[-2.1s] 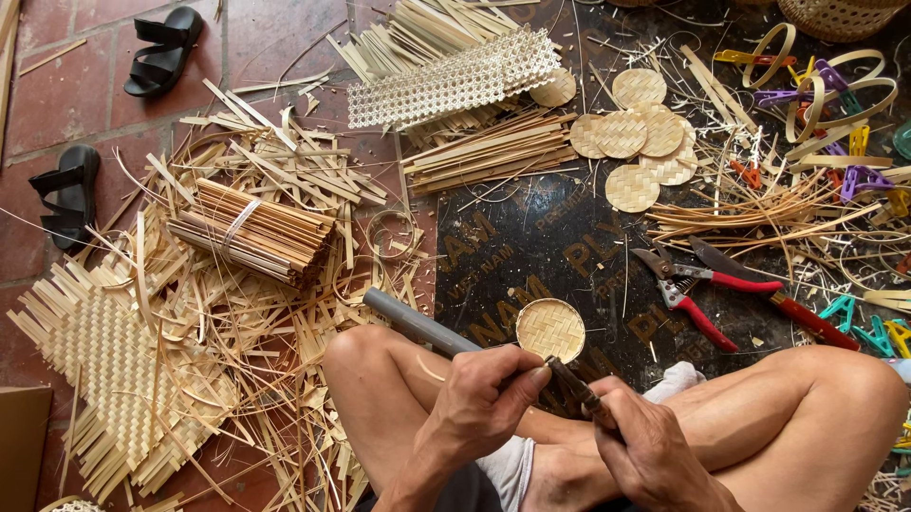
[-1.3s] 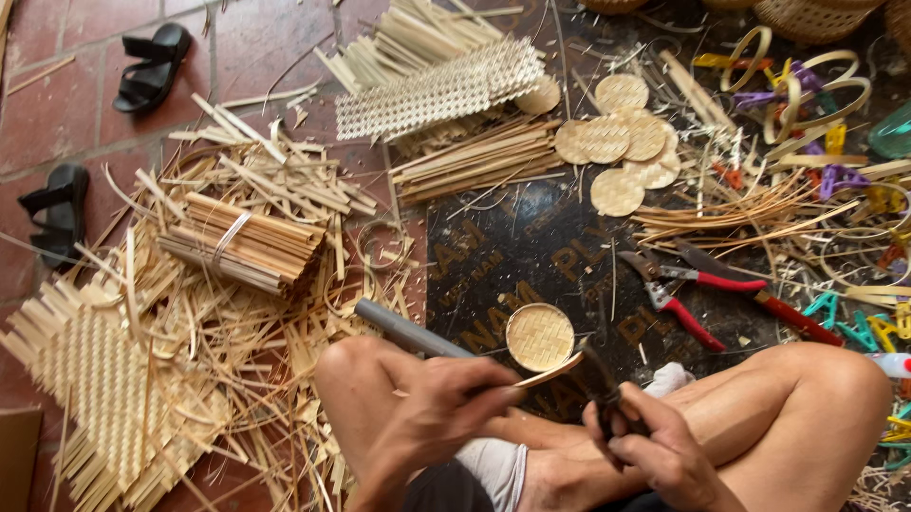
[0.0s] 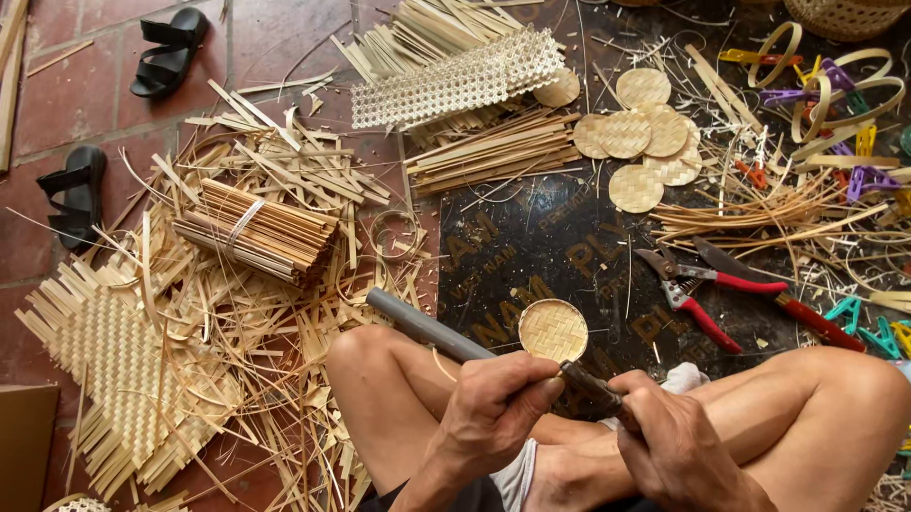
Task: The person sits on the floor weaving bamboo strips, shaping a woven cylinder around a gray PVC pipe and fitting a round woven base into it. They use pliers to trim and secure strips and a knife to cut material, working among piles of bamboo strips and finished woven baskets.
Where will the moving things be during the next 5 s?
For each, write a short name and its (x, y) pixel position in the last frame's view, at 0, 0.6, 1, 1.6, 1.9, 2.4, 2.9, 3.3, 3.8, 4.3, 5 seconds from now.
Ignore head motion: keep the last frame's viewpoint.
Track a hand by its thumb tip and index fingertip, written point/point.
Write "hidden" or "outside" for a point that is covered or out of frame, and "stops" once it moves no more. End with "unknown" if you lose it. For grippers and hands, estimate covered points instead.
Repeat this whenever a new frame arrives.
dark metal pliers: (601, 393) (578, 398) (567, 395) (571, 390) (554, 399) (626, 280) stops
thin bamboo strip: (498, 381) (543, 370) (536, 383) (559, 365) (537, 372) (481, 369) (575, 348) (590, 338) hidden hidden hidden
left hand: (558, 384)/(555, 371) (545, 381)/(540, 379) (527, 381)/(521, 381) (539, 382)/(538, 376) (526, 360)/(527, 350) (349, 348)/(370, 331) (408, 338)/(427, 332) (537, 427)/(539, 414) (536, 377)/(544, 362) (546, 369)/(554, 353) (530, 339)/(528, 317)
right hand: (620, 425)/(621, 401) (608, 431)/(603, 410) (583, 430)/(593, 426) (588, 413)/(591, 410) (588, 436)/(591, 427) (633, 302)/(635, 294) (724, 328)/(691, 318) (611, 415)/(624, 400) (583, 389)/(582, 375) (584, 389)/(577, 371) (582, 384)/(575, 368)

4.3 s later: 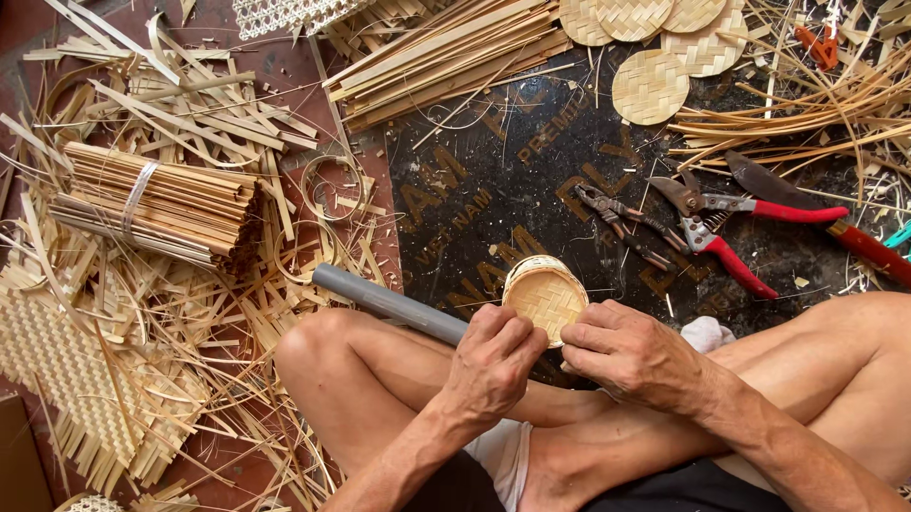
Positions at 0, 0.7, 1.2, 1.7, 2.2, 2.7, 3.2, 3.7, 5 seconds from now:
small round woven bamboo basket: (544, 299) (544, 299) (541, 308) (546, 313) (550, 315) (551, 314) (545, 315) (545, 317) (522, 298)
left hand: (535, 352)/(543, 333) (513, 314)/(509, 290) (507, 320)/(517, 277) (512, 323)/(521, 280) (516, 323)/(536, 286) (516, 325)/(533, 282) (527, 374)/(529, 352) (530, 381)/(536, 357) (520, 358)/(524, 333)
right hand: (583, 373)/(573, 355) (580, 368)/(570, 351) (570, 393)/(561, 373) (547, 401)/(545, 384) (561, 354)/(552, 340) (570, 368)/(559, 353) (562, 369)/(566, 364) (597, 349)/(586, 334) (560, 328)/(560, 314)

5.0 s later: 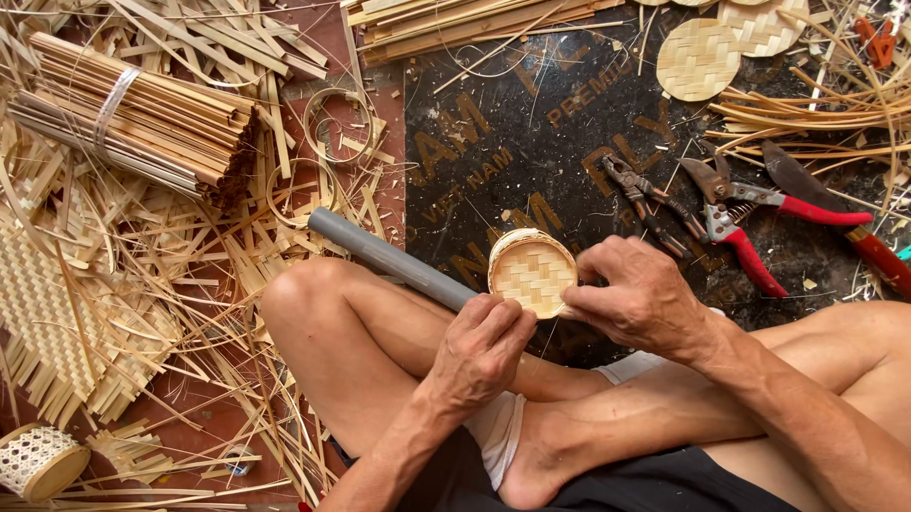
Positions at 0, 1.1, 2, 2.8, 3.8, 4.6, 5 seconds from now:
left hand: (524, 333)/(533, 309) (536, 317)/(541, 310) (525, 320)/(536, 313) (525, 339)/(534, 304) (497, 336)/(520, 306) (537, 318)/(537, 306) (537, 304)/(546, 295)
right hand: (570, 308)/(573, 293) (583, 303)/(577, 282) (578, 312)/(581, 296) (566, 301)/(584, 298) (557, 292)/(573, 293) (566, 307)/(574, 299) (585, 280)/(574, 262)

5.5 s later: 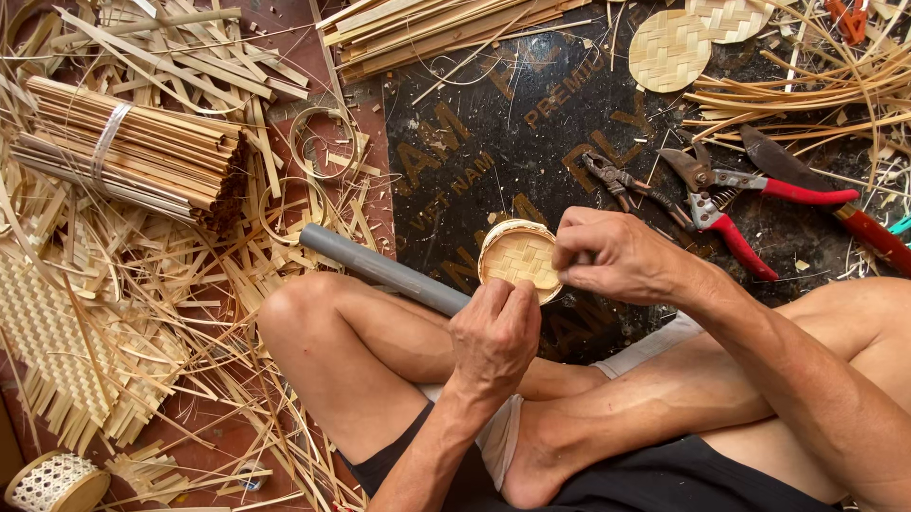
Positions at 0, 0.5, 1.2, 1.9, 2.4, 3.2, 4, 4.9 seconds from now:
small round woven bamboo basket: (520, 260) (522, 262) (504, 256) (509, 273) (513, 275) (516, 272) (512, 268) (518, 285)
left hand: (529, 290)/(529, 291) (522, 302)/(537, 287) (528, 300)/(508, 253) (479, 268)/(471, 236) (492, 282)/(499, 232) (488, 279)/(496, 227) (489, 274)/(514, 220) (516, 253)/(507, 250)
right hand: (566, 277)/(568, 269) (563, 274)/(559, 244) (539, 255)/(549, 234) (528, 243)/(537, 233) (522, 256)/(527, 242) (524, 255)/(536, 246) (531, 238)/(546, 247) (539, 248)/(539, 243)

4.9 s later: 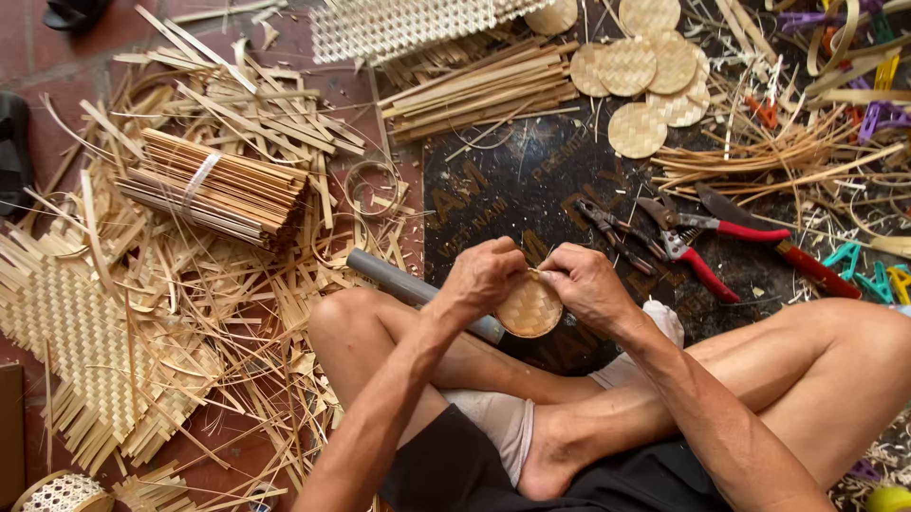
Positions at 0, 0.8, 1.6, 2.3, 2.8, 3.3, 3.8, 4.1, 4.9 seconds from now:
small round woven bamboo basket: (528, 303) (530, 311) (531, 315) (533, 317) (533, 319) (541, 323) (540, 317) (547, 314) (547, 312)
left hand: (527, 275)/(520, 272) (520, 289)/(523, 282) (513, 284)/(517, 274) (525, 293)/(523, 287) (527, 290)/(517, 295) (528, 299)/(520, 300) (511, 305)/(507, 294) (515, 312)/(516, 295) (522, 334)/(513, 302)
right hand: (545, 274)/(545, 271) (549, 291)/(554, 288) (546, 284)/(541, 272) (534, 296)/(538, 289) (540, 295)/(549, 295) (537, 302)/(540, 292) (577, 310)/(572, 297) (576, 302)/(573, 294) (565, 345)/(570, 294)

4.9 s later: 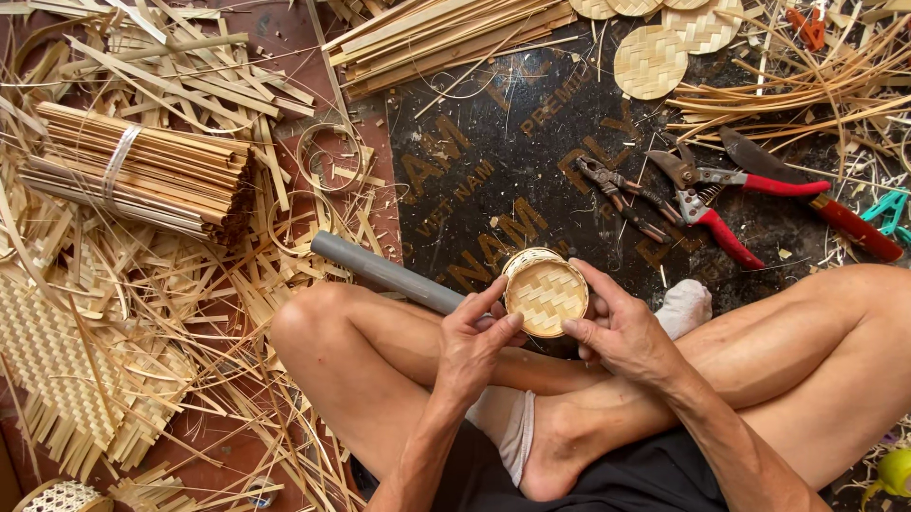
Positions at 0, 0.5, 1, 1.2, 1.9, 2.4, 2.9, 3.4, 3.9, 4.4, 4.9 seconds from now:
small round woven bamboo basket: (545, 292) (545, 290) (544, 288) (547, 290) (552, 273) (550, 268) (550, 268) (550, 268) (561, 336) stops
gray PVC pipe: (396, 277) (396, 277) (396, 277) (396, 277) (396, 277) (402, 291) (401, 292) (823, 333) (653, 424) (630, 430) (635, 486)
left hand: (518, 315)/(507, 276) (527, 319)/(503, 275) (536, 321)/(506, 278) (524, 319)/(502, 281) (506, 307)/(517, 301) (443, 294)/(447, 287) (437, 284)/(445, 248) (530, 249)/(510, 207) (554, 311)/(555, 296) stops
right hand: (567, 324)/(571, 263) (557, 320)/(580, 263) (550, 323)/(581, 268) (579, 311)/(584, 270) (599, 296)/(627, 230) (625, 266)/(627, 240) (616, 281)/(613, 252) outside (742, 497)/(743, 421) (589, 467)/(635, 399) (629, 484)/(661, 404)

